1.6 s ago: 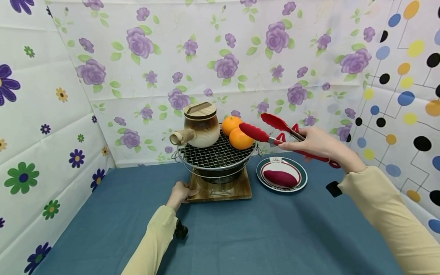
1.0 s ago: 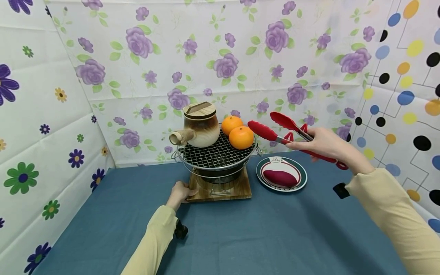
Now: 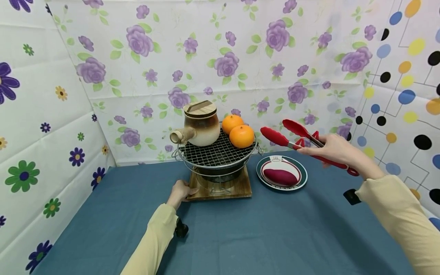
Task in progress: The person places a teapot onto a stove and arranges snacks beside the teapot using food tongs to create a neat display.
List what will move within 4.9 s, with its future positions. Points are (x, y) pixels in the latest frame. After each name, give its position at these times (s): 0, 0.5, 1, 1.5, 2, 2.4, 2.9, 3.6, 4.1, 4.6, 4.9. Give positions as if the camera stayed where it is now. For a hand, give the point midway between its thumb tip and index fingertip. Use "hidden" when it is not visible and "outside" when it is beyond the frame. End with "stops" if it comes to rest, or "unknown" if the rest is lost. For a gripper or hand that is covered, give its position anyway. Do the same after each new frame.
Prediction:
red food tongs: (308, 144) (311, 153) (312, 159) (313, 165) (313, 171) (314, 173) (314, 178) (314, 181) stops
right hand: (306, 151) (309, 159) (309, 166) (311, 170) (314, 176) (311, 179) (310, 181) stops

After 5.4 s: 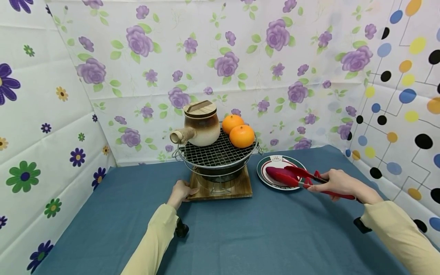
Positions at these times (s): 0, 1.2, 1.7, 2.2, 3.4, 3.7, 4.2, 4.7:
red food tongs: (313, 181) (316, 175) (318, 172) (319, 167) (321, 153) (322, 150) (322, 145) (321, 139)
purple sweet potato: (282, 174) (283, 166) (284, 162) (285, 157) (284, 141) (285, 138) (284, 133) (281, 127)
right hand: (308, 182) (311, 175) (313, 175) (317, 174) (320, 162) (319, 159) (318, 153) (317, 141)

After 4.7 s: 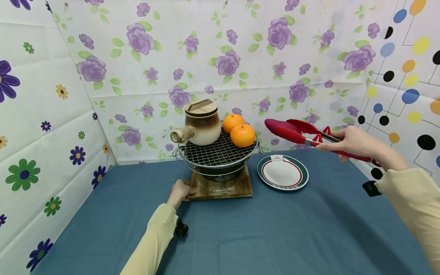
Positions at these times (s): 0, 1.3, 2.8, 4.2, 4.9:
red food tongs: (322, 139) (312, 126) (285, 133) (265, 148) (259, 151)
purple sweet potato: (283, 127) (267, 113) (236, 125) (218, 145) (216, 149)
right hand: (318, 141) (306, 132) (282, 142) (264, 155) (257, 157)

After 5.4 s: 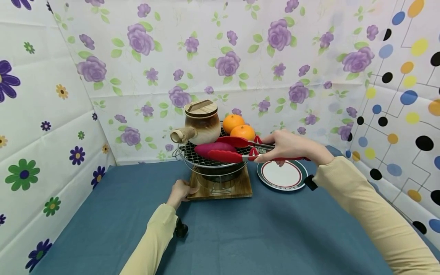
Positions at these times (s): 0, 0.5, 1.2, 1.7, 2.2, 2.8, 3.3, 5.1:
red food tongs: (257, 151) (256, 151) (256, 150) (256, 147) (263, 139) (283, 130) (301, 130) (334, 160)
right hand: (256, 158) (252, 157) (252, 157) (252, 154) (259, 144) (278, 138) (296, 136) (325, 161)

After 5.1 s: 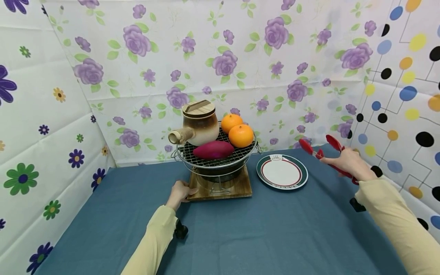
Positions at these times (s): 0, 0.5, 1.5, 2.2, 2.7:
red food tongs: (333, 158) (334, 165) hidden (334, 174) (334, 176)
right hand: (324, 159) (324, 168) unknown

